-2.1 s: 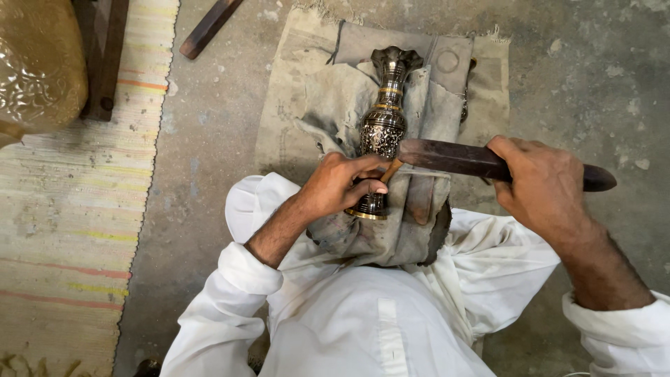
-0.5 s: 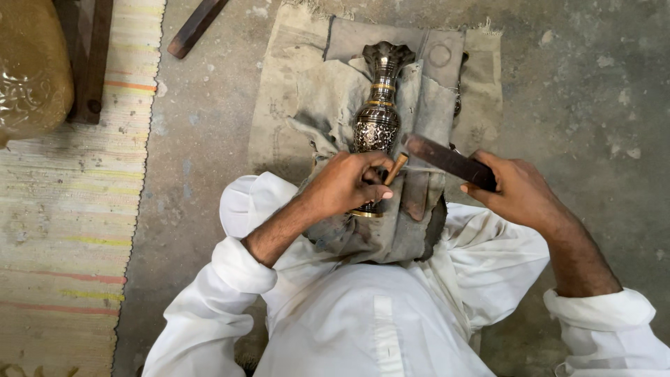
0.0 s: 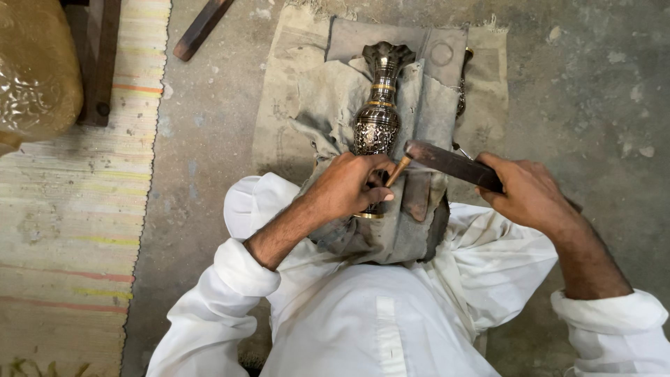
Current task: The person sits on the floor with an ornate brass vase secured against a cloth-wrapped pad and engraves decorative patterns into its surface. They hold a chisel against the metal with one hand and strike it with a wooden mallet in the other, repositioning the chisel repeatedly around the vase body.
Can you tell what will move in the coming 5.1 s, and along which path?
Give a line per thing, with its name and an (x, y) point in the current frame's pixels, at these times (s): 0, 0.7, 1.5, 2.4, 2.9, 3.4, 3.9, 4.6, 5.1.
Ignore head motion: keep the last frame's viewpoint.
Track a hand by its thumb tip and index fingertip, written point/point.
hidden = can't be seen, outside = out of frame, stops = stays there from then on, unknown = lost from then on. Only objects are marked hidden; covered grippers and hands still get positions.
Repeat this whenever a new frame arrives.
dark wooden mallet stick: (490, 179) (495, 150) (488, 151) (482, 158) (481, 144) (488, 128) (481, 161) (485, 167) (491, 181)
small wooden-handled chisel: (395, 175) (392, 175) (389, 177) (385, 178) (378, 176) (376, 175) (353, 163) (401, 174) (401, 175)
left hand: (391, 197)/(392, 171) (388, 196)/(391, 170) (387, 195)/(393, 167) (378, 196)/(384, 171) (371, 193)/(379, 168) (372, 191)/(380, 170) (356, 174)/(360, 156) (397, 194)/(401, 167) (397, 194)/(401, 168)
right hand: (481, 192)/(479, 165) (473, 167)/(482, 151) (474, 172)/(486, 153) (469, 175)/(477, 154) (469, 162)/(478, 140) (469, 150)/(485, 127) (476, 174)/(466, 153) (465, 182)/(478, 160) (483, 191)/(488, 177)

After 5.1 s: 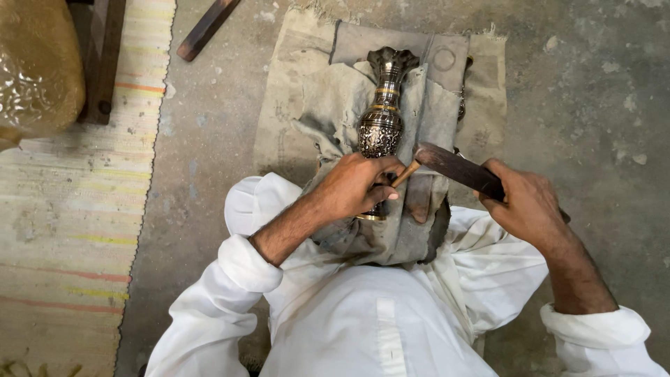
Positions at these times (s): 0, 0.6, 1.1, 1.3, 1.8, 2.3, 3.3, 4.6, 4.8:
dark wooden mallet stick: (490, 184) (489, 183) (495, 189) (495, 175) (489, 174) (493, 156) (497, 172) (483, 130) (482, 139)
small wooden-handled chisel: (402, 177) (403, 177) (400, 177) (400, 175) (388, 176) (391, 174) (390, 177) (378, 175) (377, 176)
left hand: (398, 196)/(403, 170) (398, 197)/(402, 174) (397, 196)/(401, 172) (397, 193)/(401, 169) (388, 194)/(391, 166) (390, 193)/(393, 164) (385, 194)/(391, 169) (377, 192)/(379, 168) (376, 191)/(380, 167)
right hand: (482, 195)/(487, 181) (478, 193)/(489, 177) (487, 197)/(490, 181) (485, 186)/(495, 170) (478, 189)/(489, 177) (483, 171)/(494, 152) (492, 182)/(489, 162) (473, 150)/(482, 131) (471, 149)/(470, 135)

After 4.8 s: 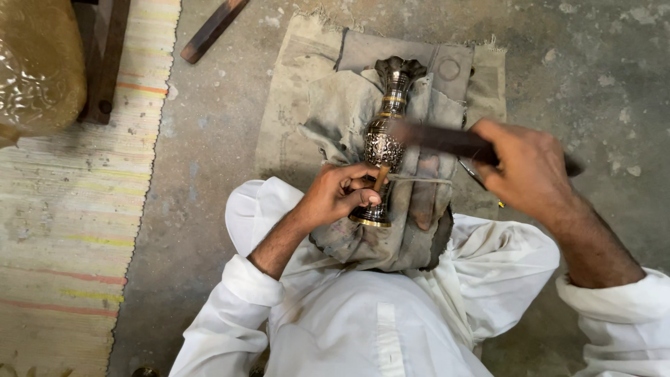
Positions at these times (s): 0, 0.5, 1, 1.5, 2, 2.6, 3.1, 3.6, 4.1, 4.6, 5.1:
dark wooden mallet stick: (485, 148) (487, 137) (489, 145) (504, 157) (432, 213) (398, 224) (436, 204) (482, 189) (494, 186) (495, 184) (496, 179)
small wooden-handled chisel: (379, 182) (380, 185) (378, 186) (374, 176) (345, 173) (334, 178) (365, 171) (403, 174) stops
left hand: (378, 197)/(382, 173) (377, 199)/(382, 176) (373, 195)/(382, 174) (373, 188)/(379, 168) (352, 188)/(350, 172) (342, 193)/(340, 174) (368, 190)/(366, 163) (399, 191)/(403, 165) stops
right hand: (473, 157)/(472, 144) (473, 153)/(483, 133) (481, 164)/(490, 142) (487, 168)/(476, 148) (405, 238)/(416, 217) (389, 226)/(402, 217) (412, 216)/(419, 206) (461, 202)/(469, 190) (483, 196)/(489, 180) (488, 191)/(494, 177) (491, 188)/(493, 173)

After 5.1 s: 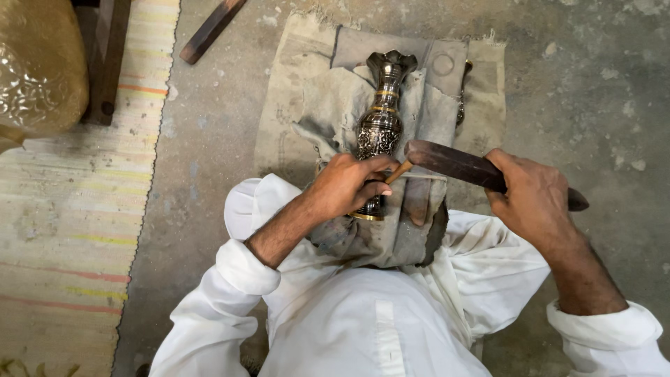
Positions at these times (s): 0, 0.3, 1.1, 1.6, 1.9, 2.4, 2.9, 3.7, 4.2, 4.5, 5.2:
dark wooden mallet stick: (494, 175) (496, 171) (497, 159) (497, 154) (493, 144) (491, 154) (482, 180) (486, 169) stops
small wooden-handled chisel: (396, 174) (392, 174) (386, 173) (381, 174) (375, 174) (364, 169) (397, 177) (394, 179) (392, 180) (391, 180) (385, 180)
left hand: (393, 191)/(397, 165) (390, 191)/(394, 164) (384, 190)/(388, 162) (378, 189)/(383, 163) (374, 187)/(380, 159) (368, 181)/(367, 160) (393, 197)/(395, 175) (390, 199)/(394, 175) (388, 200)/(395, 176) (386, 199)/(391, 176) (379, 198)/(384, 175)
right hand: (489, 184)/(491, 169) (490, 181)/(494, 164) (485, 168)/(491, 153) (482, 162)/(487, 150) (484, 156)/(487, 136) (476, 167)/(479, 150) (467, 193)/(480, 184) (473, 185)/(489, 173) (475, 185)/(484, 173) (472, 181)/(482, 164) (475, 183)/(474, 166)

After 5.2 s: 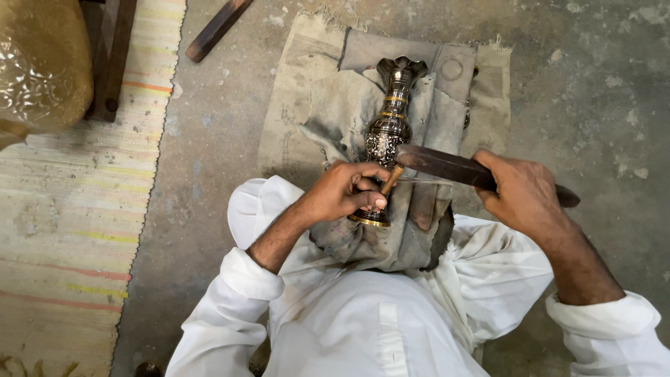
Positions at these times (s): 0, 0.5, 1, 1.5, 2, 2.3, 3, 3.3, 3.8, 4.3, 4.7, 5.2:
dark wooden mallet stick: (486, 176) (485, 170) (483, 168) (482, 165) (457, 204) (462, 210) (488, 184) (496, 174) (495, 190) (487, 189) (492, 174) (492, 172)
small wooden-handled chisel: (389, 183) (385, 183) (381, 181) (375, 181) (377, 175) (402, 180) (399, 180) (400, 180) (399, 181) (389, 180) stops
left hand: (383, 201)/(388, 177) (379, 200)/(387, 179) (375, 198)/(383, 178) (371, 195)/(378, 177) (378, 194)/(379, 170) (396, 203)/(400, 176) (393, 201)/(396, 177) (396, 200)/(399, 175) (394, 201)/(399, 176) (388, 197)/(390, 169) stops
right hand: (479, 188)/(478, 170) (480, 181)/(476, 162) (476, 178)/(473, 160) (480, 180)/(469, 155) (439, 223)/(444, 210) (447, 225)/(456, 211) (481, 194)/(486, 180) (481, 189)/(496, 176) (489, 200)/(490, 181) (476, 205)/(488, 190) (484, 183)/(488, 169) (486, 186)/(488, 169)

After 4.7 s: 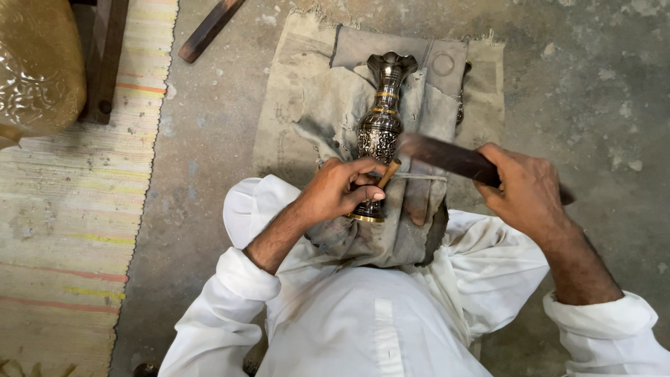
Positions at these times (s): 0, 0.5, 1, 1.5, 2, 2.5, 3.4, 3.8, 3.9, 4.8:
dark wooden mallet stick: (486, 169) (486, 167) (488, 172) (488, 168) (498, 174) (481, 140) (479, 145) (486, 147) (488, 148) (394, 204)
small wooden-handled chisel: (386, 177) (388, 178) (387, 180) (386, 181) (377, 176) (375, 176) (373, 180) (372, 175) (370, 173) (329, 172)
left hand: (384, 196)/(387, 169) (383, 196)/(387, 172) (384, 196)/(388, 172) (381, 196)/(388, 170) (378, 187)/(382, 165) (374, 190)/(375, 166) (371, 192)/(377, 169) (368, 186)/(374, 165) (369, 184)/(372, 166) (341, 178)/(334, 171)
right hand: (478, 178)/(481, 164) (480, 181)/(482, 164) (484, 182)/(483, 166) (485, 176)/(488, 164) (492, 185)/(482, 167) (474, 157)/(482, 138) (466, 156)/(474, 135) (470, 162)/(472, 137) (475, 163)/(474, 144) (387, 219)/(402, 209)

